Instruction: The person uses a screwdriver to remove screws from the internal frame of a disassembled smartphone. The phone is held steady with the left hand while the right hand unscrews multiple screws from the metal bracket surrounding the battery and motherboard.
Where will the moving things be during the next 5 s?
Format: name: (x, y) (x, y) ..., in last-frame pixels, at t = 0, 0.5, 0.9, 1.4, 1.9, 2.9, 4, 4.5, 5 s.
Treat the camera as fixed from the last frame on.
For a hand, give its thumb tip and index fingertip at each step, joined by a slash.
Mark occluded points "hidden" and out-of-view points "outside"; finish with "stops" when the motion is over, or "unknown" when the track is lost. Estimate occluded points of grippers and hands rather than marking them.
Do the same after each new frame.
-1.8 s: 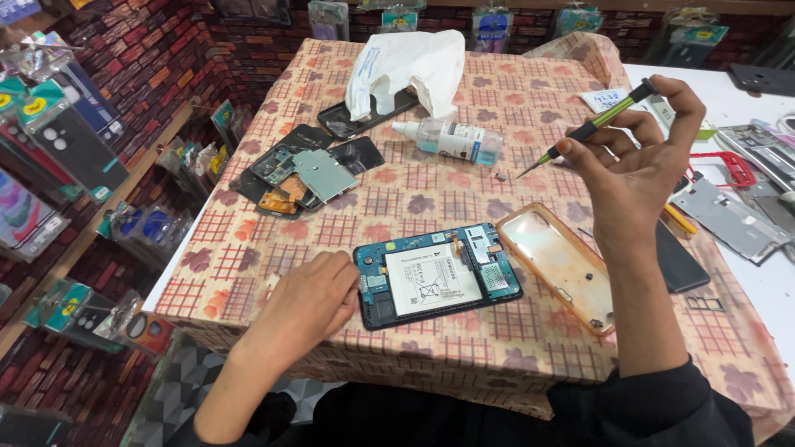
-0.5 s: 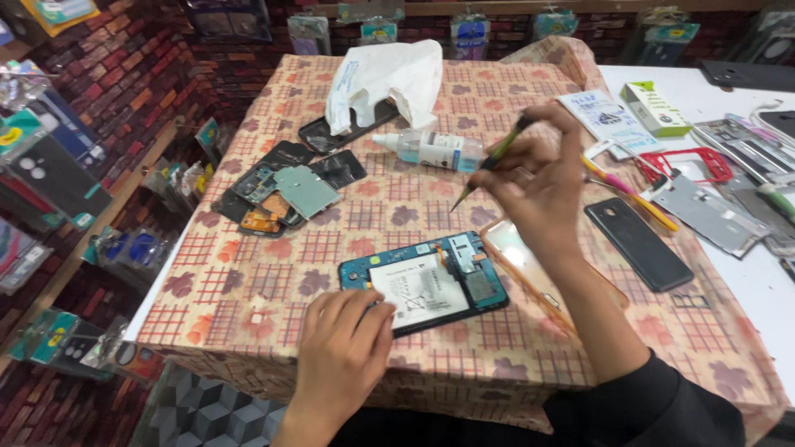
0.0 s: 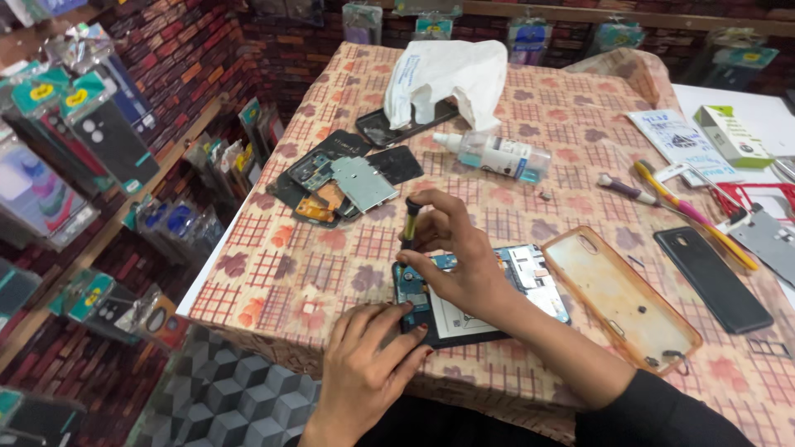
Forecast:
green and black precision screwdriver: (409, 232) (407, 250) (413, 246) (412, 247) (411, 248) (410, 254) (417, 244) (426, 249) (403, 295)
left hand: (426, 354)/(419, 329) (427, 375)/(415, 327) stops
right hand: (402, 257)/(416, 197) (405, 275)/(417, 215) (410, 272)/(426, 210) (408, 273)/(424, 210) (407, 274)/(420, 213) (408, 281)/(420, 229) (422, 260)/(430, 204) (417, 262)/(410, 210) (411, 306)/(408, 293)

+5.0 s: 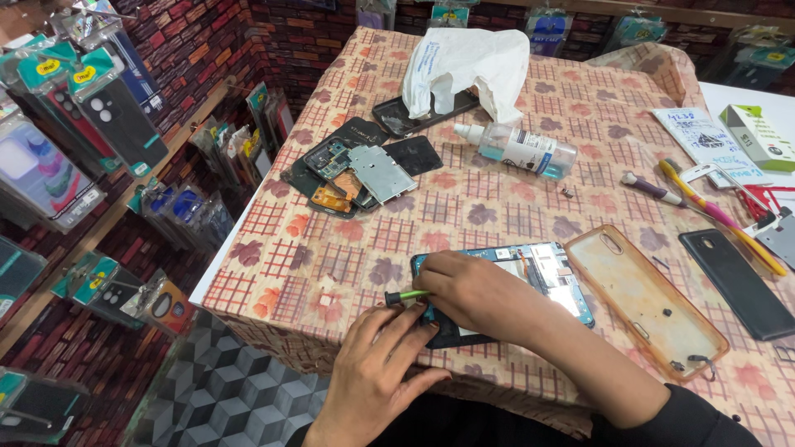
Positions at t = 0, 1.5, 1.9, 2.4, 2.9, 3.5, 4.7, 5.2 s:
green and black precision screwdriver: (420, 293) (427, 257) (434, 240) (429, 246) (431, 247) (426, 252) (429, 259) (434, 239)
right hand: (428, 305)/(424, 290) (430, 280)/(424, 237) (427, 266)/(449, 202) (422, 275)/(438, 214) (425, 272)/(443, 214) (422, 277)/(433, 226) (422, 290)/(445, 234) (443, 262)/(450, 194)

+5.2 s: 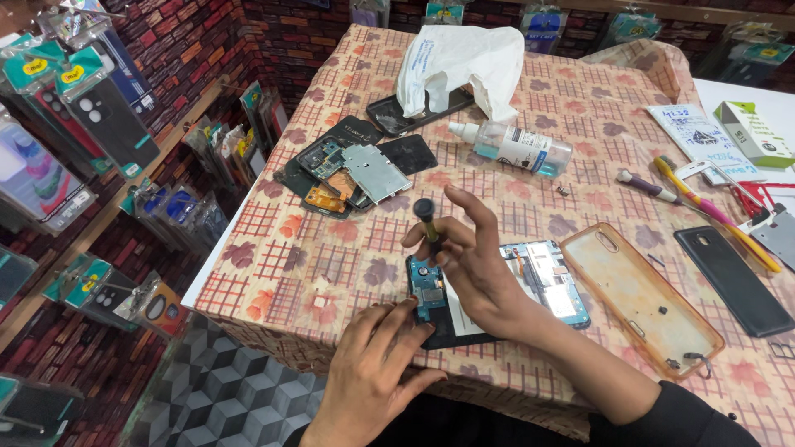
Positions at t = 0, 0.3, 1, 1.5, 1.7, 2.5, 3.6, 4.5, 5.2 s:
green and black precision screwdriver: (432, 238) (424, 280) (417, 297) (613, 224) (610, 250) (647, 205) (628, 218) (624, 222) (612, 217)
right hand: (441, 262)/(448, 194) (430, 293)/(420, 276) (429, 296)/(423, 277) (612, 242)/(623, 233) (611, 267)/(617, 256) (634, 221)/(685, 152) (626, 221)/(672, 175) (622, 229)/(675, 181) (609, 222)/(665, 184)

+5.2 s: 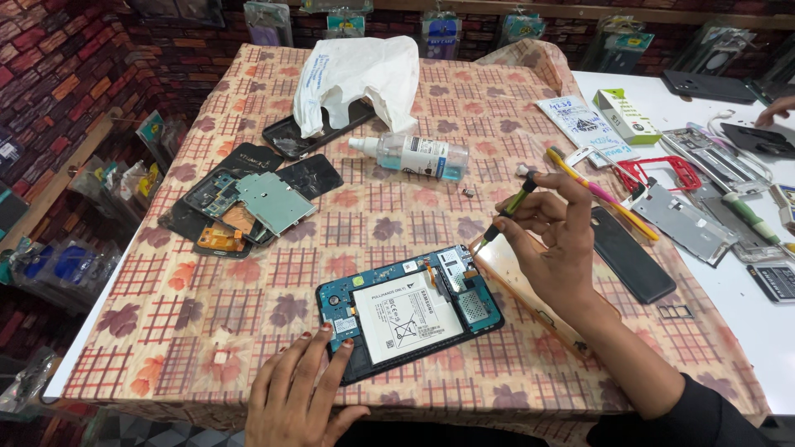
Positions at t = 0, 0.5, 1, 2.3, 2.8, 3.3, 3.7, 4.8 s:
green and black precision screwdriver: (502, 217) (497, 218) (497, 218) (493, 218) (485, 217) (503, 215) (498, 219) (489, 223)
right hand: (501, 221)/(539, 182) (496, 221)/(533, 181) (496, 221)/(532, 182) (493, 224)/(524, 183) (488, 234)/(510, 192) (506, 223)/(539, 176) (500, 231)/(527, 186) (484, 242)/(511, 197)

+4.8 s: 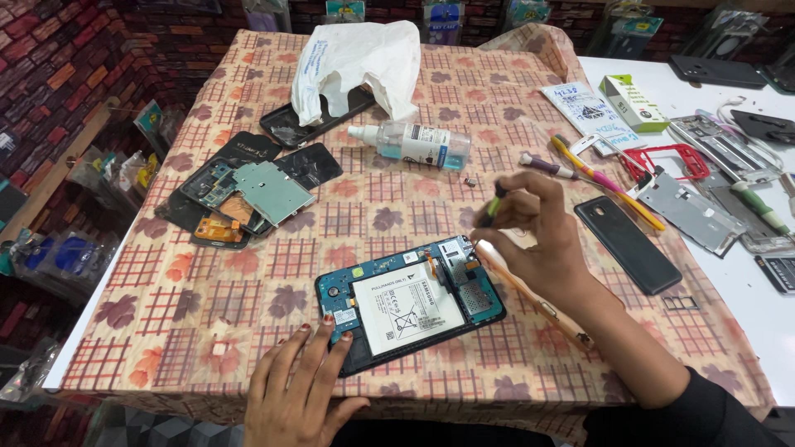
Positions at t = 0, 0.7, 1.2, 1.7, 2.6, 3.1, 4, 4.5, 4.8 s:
green and black precision screwdriver: (488, 214) (500, 206) (489, 209) (496, 211) (534, 203) (528, 207) (519, 198) (510, 198) (508, 199)
right hand: (483, 233)/(511, 187) (489, 224)/(522, 163) (489, 238)/(513, 179) (482, 235)/(509, 168) (526, 218)/(550, 152) (520, 220)/(542, 155) (507, 214)/(546, 149) (496, 216)/(541, 153) (494, 216)/(539, 155)

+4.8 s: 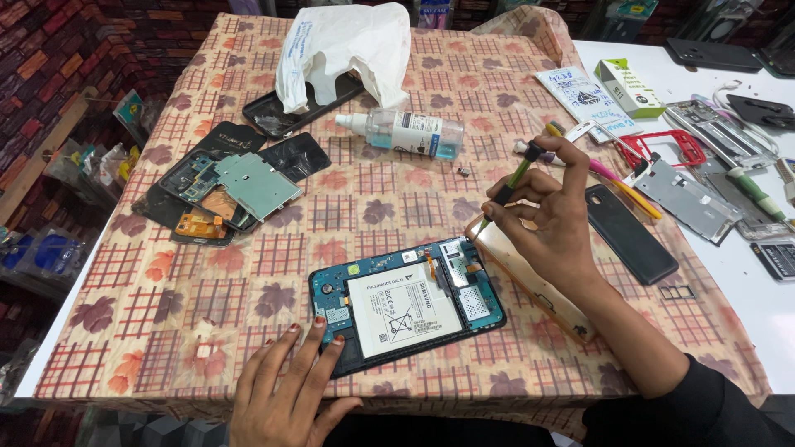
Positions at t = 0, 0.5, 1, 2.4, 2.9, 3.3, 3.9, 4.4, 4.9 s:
green and black precision screwdriver: (506, 191) (506, 192) (502, 194) (502, 198) (503, 200) (509, 195) (501, 199) (487, 199) (486, 213)
right hand: (491, 210)/(538, 145) (492, 208)/(538, 146) (489, 210)/(534, 148) (488, 213)/(528, 155) (491, 212)/(532, 152) (494, 208)/(543, 150) (486, 212)/(532, 157) (486, 220)/(512, 157) (473, 223)/(507, 166)

